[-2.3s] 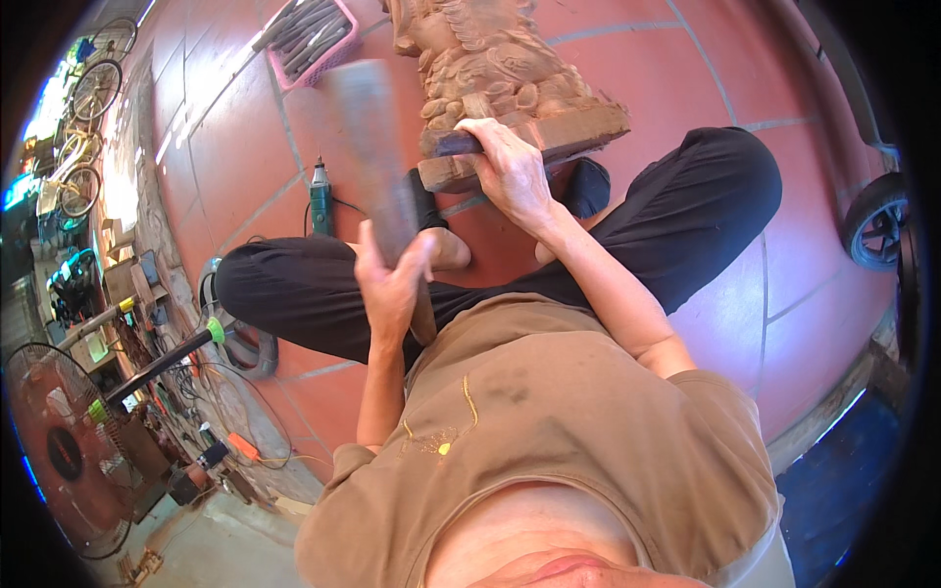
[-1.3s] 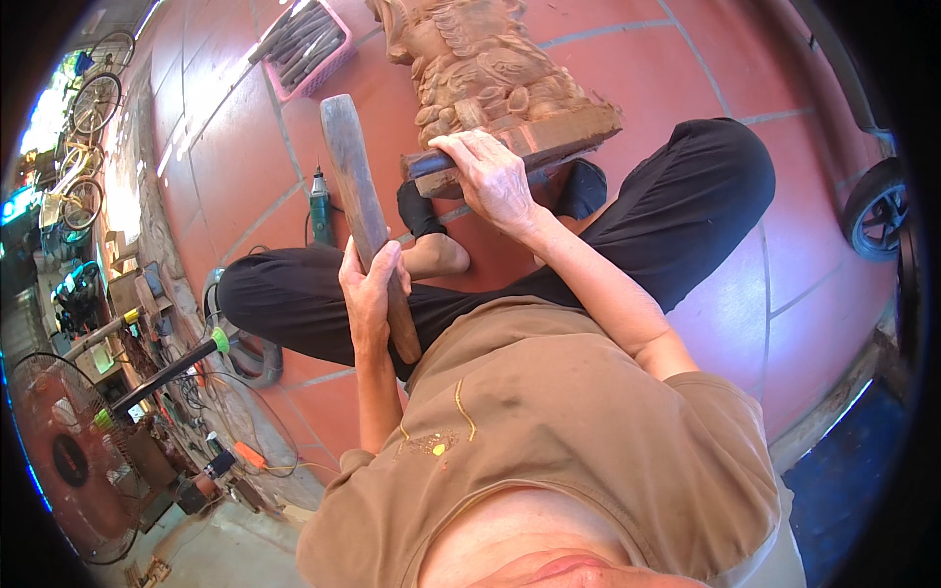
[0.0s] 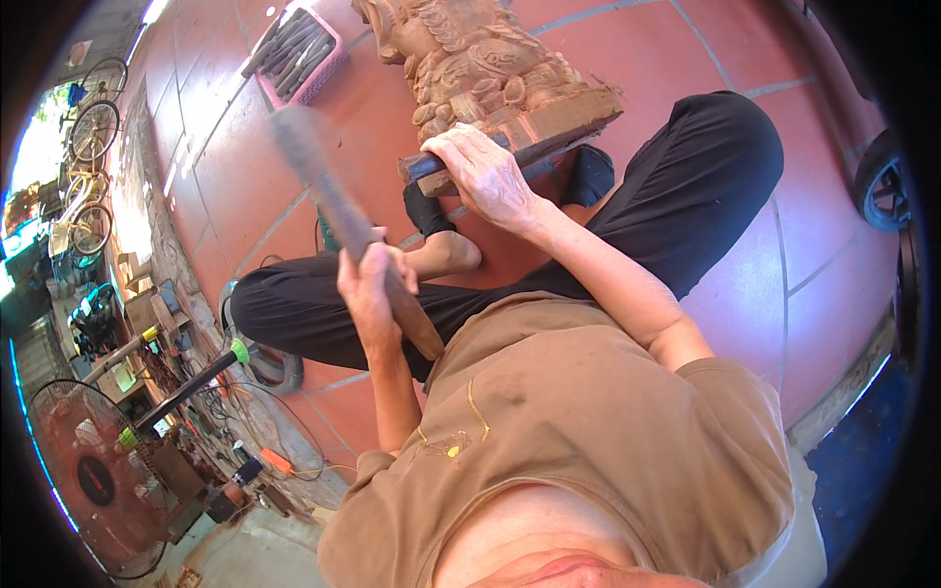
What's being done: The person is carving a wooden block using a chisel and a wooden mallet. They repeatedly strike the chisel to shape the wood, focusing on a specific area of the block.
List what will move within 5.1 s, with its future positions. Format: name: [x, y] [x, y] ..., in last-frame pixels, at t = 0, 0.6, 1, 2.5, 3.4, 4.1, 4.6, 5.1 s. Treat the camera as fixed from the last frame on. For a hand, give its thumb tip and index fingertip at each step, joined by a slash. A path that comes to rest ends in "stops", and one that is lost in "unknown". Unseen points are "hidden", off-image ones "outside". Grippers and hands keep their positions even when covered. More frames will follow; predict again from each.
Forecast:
long wooden mallet: [357, 235] [379, 231] [372, 233] [395, 189] [479, 54] [410, 90] [406, 85] [459, 98]
dark-handled chisel: [447, 159] [443, 161] [472, 129] [543, 107] [540, 105] [557, 108] stops
left hand: [376, 246]/[378, 234] [400, 238]/[400, 232] [391, 238]/[393, 233] [421, 211]/[415, 210] [524, 100]/[476, 41] [438, 114]/[416, 79] [449, 100]/[422, 72] [480, 134]/[455, 66]
right hand: [451, 167]/[429, 147] [451, 172]/[425, 150] [465, 134]/[460, 107] [526, 110]/[533, 92] [521, 107]/[525, 90] [538, 107]/[545, 91] [537, 114]/[544, 98] [534, 115]/[540, 98]

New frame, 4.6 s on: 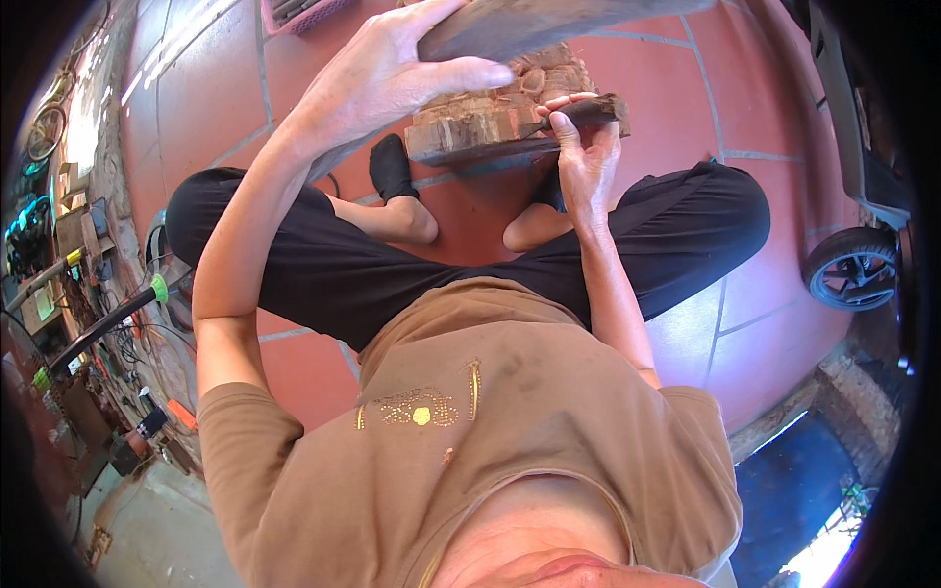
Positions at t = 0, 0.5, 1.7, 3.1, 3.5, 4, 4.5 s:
long wooden mallet: [468, 35] [520, 70] [383, 110] [405, 131] [374, 163] [349, 170] [363, 180]
dark-handled chisel: [575, 116] [577, 114] [615, 115] [518, 115] [468, 144] [455, 148] [456, 146]
left hand: [515, 68]/[483, 30] [529, 113]/[526, 38] [400, 121]/[393, 119] [423, 147]/[417, 145] [393, 192]/[386, 166] [391, 212]/[374, 178] [392, 225]/[377, 192]
right hand: [555, 111]/[566, 99] [550, 111]/[561, 98] [599, 106]/[615, 95] [496, 130]/[511, 97] [471, 156]/[463, 126] [457, 162]/[458, 128] [461, 156]/[461, 127]

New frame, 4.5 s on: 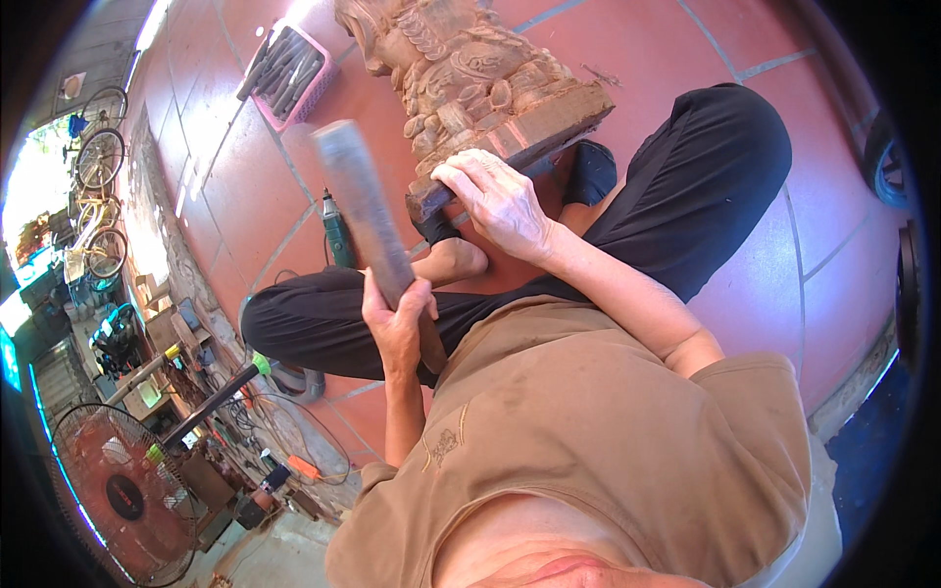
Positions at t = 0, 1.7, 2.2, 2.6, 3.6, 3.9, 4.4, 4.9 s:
long wooden mallet: [382, 247] [382, 261] [377, 261] [378, 258] [388, 252] [342, 266] [324, 275] [362, 258]
dark-handled chisel: [447, 191] [457, 189] [441, 205] [436, 181] [431, 166] [432, 164] [432, 165] [432, 172]
left hand: [417, 278]/[401, 252] [405, 283]/[405, 267] [396, 280]/[397, 265] [400, 275]/[398, 266] [399, 272]/[398, 259] [376, 281]/[373, 263] [361, 276]/[361, 261] [378, 266]/[383, 256]
right hand: [458, 196]/[442, 173] [470, 190]/[448, 170] [447, 206]/[422, 189] [440, 191]/[413, 179] [437, 176]/[409, 161] [438, 173]/[410, 158] [443, 173]/[414, 158] [439, 177]/[413, 167]

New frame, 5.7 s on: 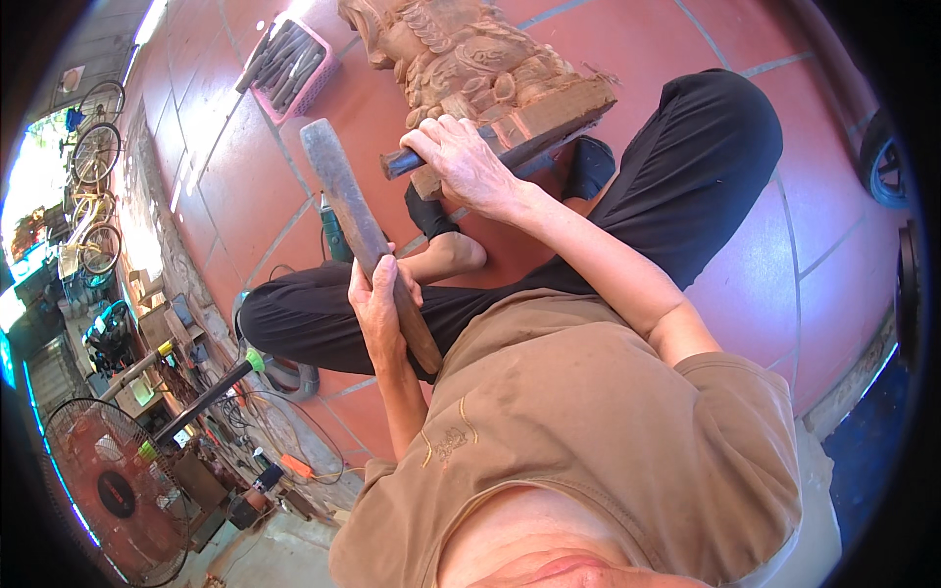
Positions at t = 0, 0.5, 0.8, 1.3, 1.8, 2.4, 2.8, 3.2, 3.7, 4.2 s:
long wooden mallet: [370, 247] [387, 238] [359, 241] [373, 232] [382, 176] [465, 77] [479, 61] [429, 61] [481, 51] [503, 44]
dark-handled chisel: [431, 153] [431, 149] [431, 147] [533, 71] [527, 78] [523, 96] [527, 90] [540, 89] stops
left hand: [384, 256]/[387, 246] [398, 247]/[405, 240] [376, 248]/[384, 239] [383, 239]/[394, 231] [398, 200]/[396, 185] [489, 106]/[448, 53] [519, 94]/[479, 39] [465, 89]/[429, 49] [519, 88]/[468, 49] [528, 89]/[487, 37]
right hand: [438, 161]/[408, 144] [439, 154]/[410, 138] [439, 153]/[410, 137] [505, 73]/[513, 51] [506, 80]/[514, 63] [501, 93]/[515, 72] [499, 93]/[513, 74] [519, 89]/[532, 73] [512, 93]/[525, 79] [517, 89]/[525, 74]

